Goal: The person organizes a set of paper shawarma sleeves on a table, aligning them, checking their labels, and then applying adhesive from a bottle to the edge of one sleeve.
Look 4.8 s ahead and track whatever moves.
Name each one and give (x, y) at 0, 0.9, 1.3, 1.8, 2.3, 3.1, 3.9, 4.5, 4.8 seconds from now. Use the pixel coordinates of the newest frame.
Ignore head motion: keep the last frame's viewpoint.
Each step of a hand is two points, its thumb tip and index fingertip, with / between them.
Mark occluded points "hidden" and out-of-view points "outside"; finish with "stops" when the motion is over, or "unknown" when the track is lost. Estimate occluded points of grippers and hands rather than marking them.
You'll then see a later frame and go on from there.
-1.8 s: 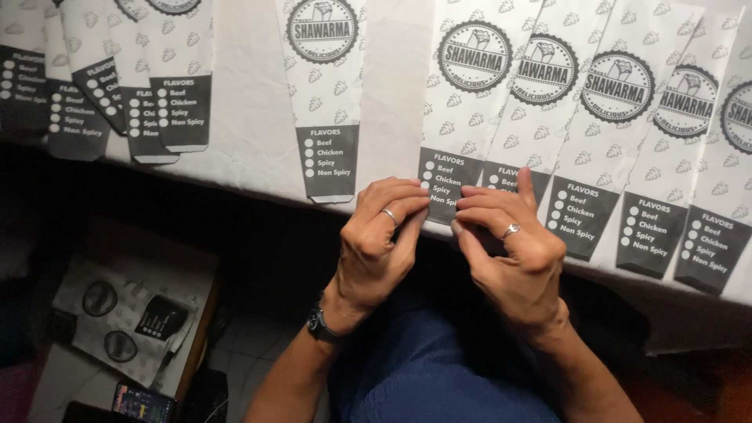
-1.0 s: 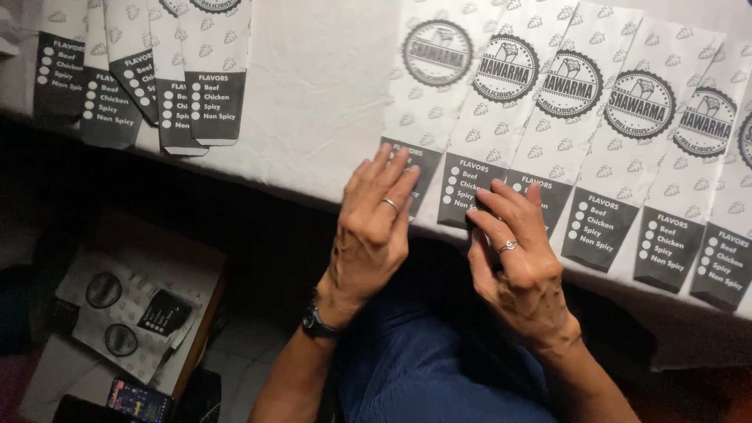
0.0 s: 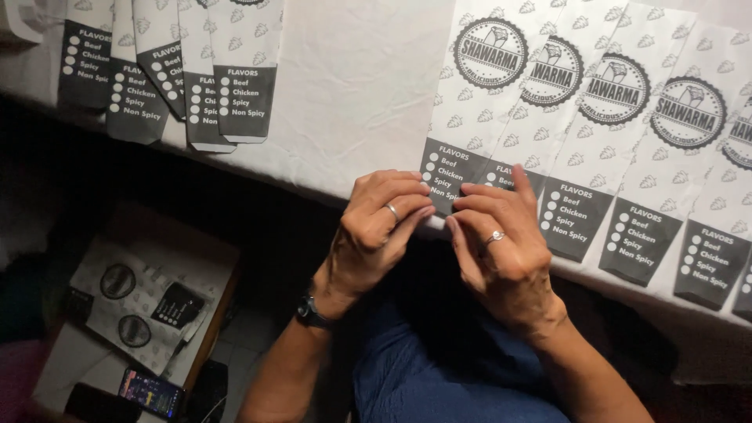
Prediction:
printed paper shawarma sleeve: (247, 35) (390, 61) (423, 60) (403, 70) (404, 72) (407, 79) stops
printed paper shawarma sleeve: (200, 45) (200, 45) (200, 45) (200, 45) (200, 45) (234, 47) (313, 58) (331, 61) (330, 64)
left hand: (429, 205)/(427, 204) (397, 172)/(376, 123) (407, 182)/(394, 130) (376, 199)/(375, 180) (372, 178)/(372, 176) (316, 139)/(267, 96) (353, 179)/(335, 136) (306, 179)/(304, 145) (312, 178)/(311, 158)
right hand: (450, 216)/(457, 219) (461, 225)/(451, 213) (466, 217)/(454, 203) (385, 201)/(391, 195) (393, 188)/(400, 195) (395, 192)/(397, 198) (395, 193)/(386, 185) (368, 186)/(354, 178) (327, 183)/(329, 180)

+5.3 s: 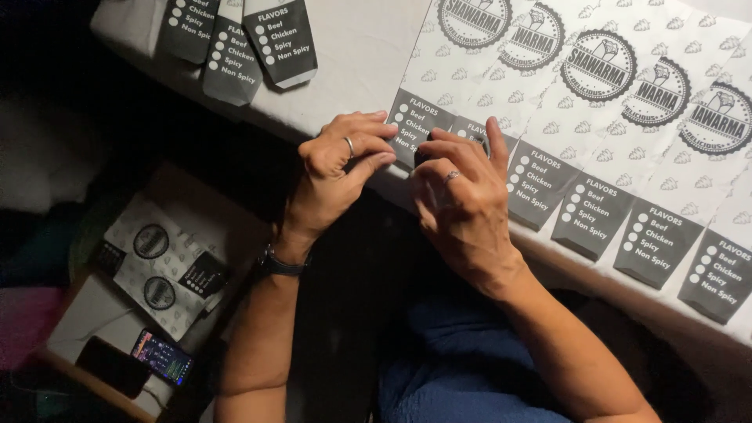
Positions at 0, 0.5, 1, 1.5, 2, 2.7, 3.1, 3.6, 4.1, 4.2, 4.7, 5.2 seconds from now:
printed paper shawarma sleeve: (273, 6) (273, 6) outside (314, 21) (320, 28) (365, 19) (365, 23) (365, 23) (376, 20) (388, 18) (398, 19) (380, 23)
printed paper shawarma sleeve: (231, 9) (231, 9) (231, 9) (231, 9) (231, 9) (231, 9) outside outside outside stops
left hand: (394, 155)/(393, 152) (386, 148)/(398, 139) (295, 54)/(278, 12) (282, 122)/(290, 100) (328, 138)/(318, 92) (351, 117)/(385, 66) (288, 39)/outside (260, 13)/outside (370, 93)/(390, 54) (371, 91)/(401, 52) (377, 81)/(427, 33) (336, 141)/(345, 119)
right hand: (418, 169)/(420, 179) (408, 160)/(410, 162) (412, 170)/(407, 162) (416, 170)/(406, 154) (418, 173)/(403, 145) (421, 180)/(404, 146) (429, 181)/(405, 145) (416, 172)/(406, 135) (433, 181)/(412, 142) (427, 183)/(414, 139) (430, 171)/(417, 138) (353, 155)/(352, 142)

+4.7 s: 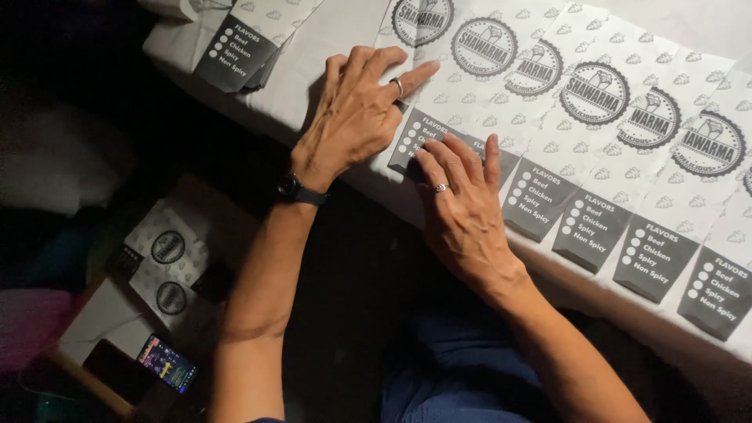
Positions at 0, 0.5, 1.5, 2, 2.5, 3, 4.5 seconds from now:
printed paper shawarma sleeve: (464, 83) (464, 83) (445, 97) (468, 93) (459, 88) (467, 78) (467, 78)
printed paper shawarma sleeve: (407, 52) (390, 55) (362, 37) (385, 44) (405, 48) (402, 46) (410, 45)
left hand: (387, 105)/(431, 64) (347, 155)/(356, 135) (319, 76)/(315, 12) (396, 83)/(382, 67) (390, 84)/(407, 47) (365, 72)/(372, 66) (347, 124)/(366, 111)
right hand: (431, 185)/(420, 155) (362, 168)/(362, 156) (359, 166)/(367, 137) (429, 175)/(421, 148) (437, 174)/(413, 132) (439, 147)/(428, 123) (382, 151)/(379, 143)

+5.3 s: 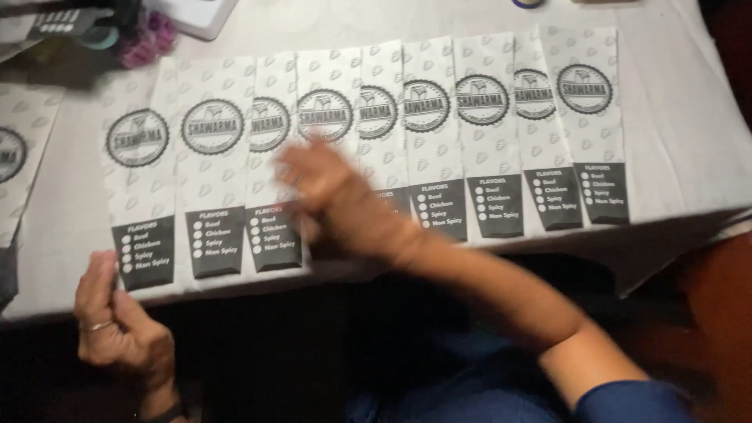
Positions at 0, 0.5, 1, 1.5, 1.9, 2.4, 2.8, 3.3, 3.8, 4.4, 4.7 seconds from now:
printed paper shawarma sleeve: (140, 170) (232, 163) stops
white glue bottle with red tip: hidden outside (685, 70) outside outside (729, 217) (728, 226) (723, 223) (728, 223) (725, 222) (714, 221)
left hand: (108, 289)/(108, 260) (164, 255)/(163, 240) (598, 188)/(616, 172) (622, 206)/(632, 190) (625, 226)/(627, 191) (606, 233)/(625, 192) (602, 234)/(621, 193) (615, 235)/(622, 192) (619, 233)/(622, 193) (617, 207)/(624, 191) (600, 197)/(621, 192)
right hand: (284, 207)/(278, 186) outside unknown

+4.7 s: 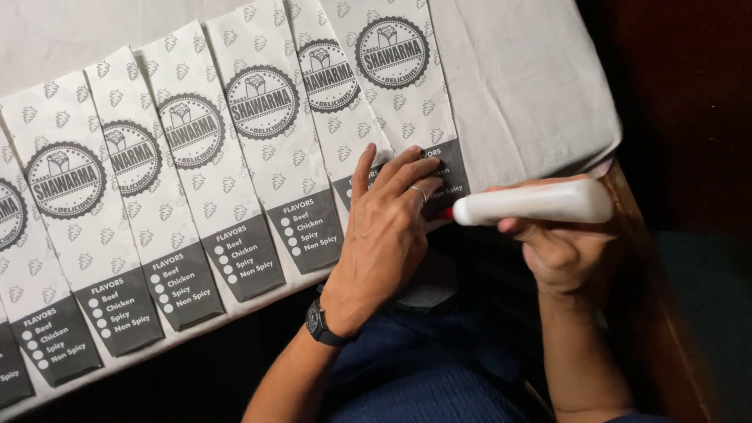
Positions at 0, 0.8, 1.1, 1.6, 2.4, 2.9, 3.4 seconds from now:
white glue bottle with red tip: (531, 204) (497, 212) (446, 225) (490, 217) (504, 210) (372, 251) (426, 233)
left hand: (409, 202)/(438, 185) (391, 241)/(380, 218) (386, 249)/(381, 213) (379, 228)/(380, 215) (323, 231)/(322, 226) (314, 284)/(310, 244) (321, 277)/(305, 245)
right hand: (491, 212)/(517, 199) (467, 230)/(472, 223) (410, 244)/(430, 223) (456, 236)/(468, 224) (495, 237)/(477, 218) (341, 279)/(352, 243) (392, 250)/(392, 229)

